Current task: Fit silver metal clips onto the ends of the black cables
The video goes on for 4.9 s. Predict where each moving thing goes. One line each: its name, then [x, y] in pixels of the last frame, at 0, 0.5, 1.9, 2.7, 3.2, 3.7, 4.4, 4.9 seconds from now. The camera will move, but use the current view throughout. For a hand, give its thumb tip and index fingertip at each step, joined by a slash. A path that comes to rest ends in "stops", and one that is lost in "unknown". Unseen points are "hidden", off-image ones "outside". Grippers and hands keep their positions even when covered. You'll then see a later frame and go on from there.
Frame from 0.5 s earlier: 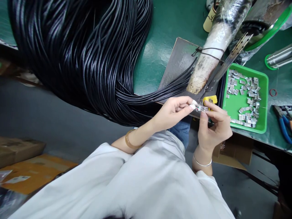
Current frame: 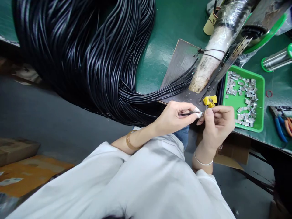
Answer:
black cable with connector: [188, 113] [186, 104] hidden hidden hidden hidden hidden hidden
silver metal clip: [202, 114] [200, 103] hidden hidden hidden hidden hidden hidden
black cable with connector: hidden hidden [176, 82] [170, 73] [152, 56] [175, 120] [184, 112] [187, 112]
silver metal clip: hidden hidden hidden hidden [249, 113] [226, 111] [200, 108] [200, 107]
thin solder wire: hidden hidden [240, 88] [236, 98] [232, 105] [223, 101] [211, 97] [209, 96]
left hand: [200, 117]/[198, 118] [200, 104]/[199, 106] [180, 98]/[176, 85] [159, 83]/[161, 84] [144, 65]/[150, 74] [183, 125]/[188, 124] [198, 113]/[195, 115] [198, 113]/[197, 115]
right hand: [207, 109]/[210, 111] [199, 109]/[202, 109] [248, 115]/[255, 115] [241, 107]/[246, 109] [247, 115]/[259, 121] unknown

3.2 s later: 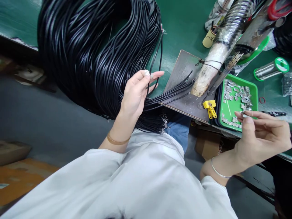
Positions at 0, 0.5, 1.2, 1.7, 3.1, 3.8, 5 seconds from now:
black cable with connector: [160, 64] [179, 120] [186, 114] [188, 114] [188, 112] [188, 106] [189, 105]
silver metal clip: [244, 116] [223, 113] [200, 111] [201, 110] [205, 107] [201, 108] [203, 106]
thin solder wire: [229, 108] [221, 105] [210, 101] [209, 100] hidden hidden hidden
left hand: [152, 71]/[156, 79] [187, 124]/[191, 124] [199, 115]/[196, 117] [198, 115]/[197, 117] [198, 116]/[197, 117] [201, 110]/[199, 112] [198, 106]/[199, 108]

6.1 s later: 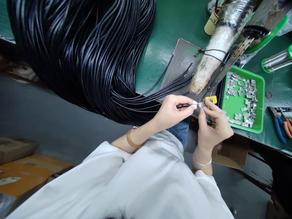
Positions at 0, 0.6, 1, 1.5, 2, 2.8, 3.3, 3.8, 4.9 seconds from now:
right hand: [200, 111]/[203, 109] [201, 108]/[201, 106] [200, 110]/[203, 108] [203, 110]/[206, 110] [200, 110]/[201, 108] [202, 112]/[205, 111] [229, 116]/[236, 112] [208, 115]/[217, 109] [202, 112]/[205, 112]

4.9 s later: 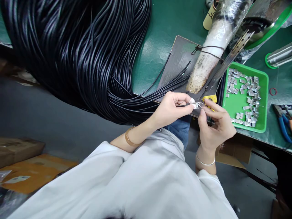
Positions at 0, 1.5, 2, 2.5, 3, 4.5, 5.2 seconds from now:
black cable with connector: hidden hidden [181, 111] [180, 135] [185, 106] [184, 112] [184, 109]
silver metal clip: hidden hidden hidden hidden [245, 102] [199, 109] [208, 106]
left hand: [197, 107]/[194, 109] [185, 123]/[186, 122] [186, 113]/[186, 113] [186, 141]/[181, 141] [195, 110]/[194, 110] [196, 114]/[195, 115] [198, 112]/[196, 113]

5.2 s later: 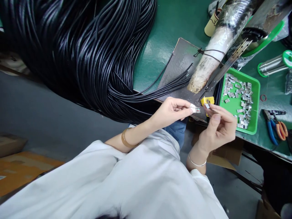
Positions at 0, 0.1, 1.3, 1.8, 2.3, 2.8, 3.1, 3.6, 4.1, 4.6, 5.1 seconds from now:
black cable with connector: [183, 108] [183, 107] [184, 100] [183, 102] [185, 103] [183, 105] [185, 113] [183, 106] [183, 101] stops
silver metal clip: [207, 106] [202, 109] [199, 101] [200, 102] [200, 102] [200, 106] [201, 114] [199, 106] [199, 101] stops
left hand: [197, 112]/[195, 113] [196, 112]/[195, 111] [195, 102]/[198, 105] [195, 104]/[196, 106] [192, 106]/[197, 105] [194, 108]/[194, 110] [199, 117]/[194, 117] [197, 105]/[193, 110] [197, 101]/[194, 107] stops
right hand: [213, 115]/[212, 111] [207, 117]/[209, 114] [197, 111]/[200, 114] [197, 110]/[201, 109] [198, 109]/[200, 108] [199, 112]/[202, 111] [203, 110]/[207, 111] [197, 111]/[200, 111] [198, 107]/[200, 106] [197, 110]/[200, 109] [198, 111]/[200, 112]

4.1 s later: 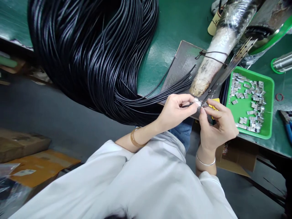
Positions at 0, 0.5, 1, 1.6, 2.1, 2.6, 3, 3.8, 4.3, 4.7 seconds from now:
black cable with connector: [186, 104] [187, 106] [186, 105] [187, 124] hidden hidden hidden hidden hidden hidden
silver metal clip: [203, 104] [203, 106] [203, 105] [201, 130] hidden hidden hidden hidden hidden hidden
black cable with connector: hidden hidden hidden hidden hidden [183, 90] [178, 105] [185, 110] [189, 126] [191, 118]
left hand: [200, 104]/[197, 110] [201, 107]/[198, 109] [200, 106]/[197, 109] [195, 127]/[193, 128] [179, 76]/[190, 82] [177, 95]/[179, 93] [180, 106]/[183, 107] [195, 114]/[196, 113] [198, 132]/[200, 134] [197, 120]/[198, 122]
right hand: [201, 110]/[203, 109] [201, 113]/[204, 113] [201, 114]/[203, 115] [216, 117]/[221, 118] [228, 120]/[231, 122] unknown

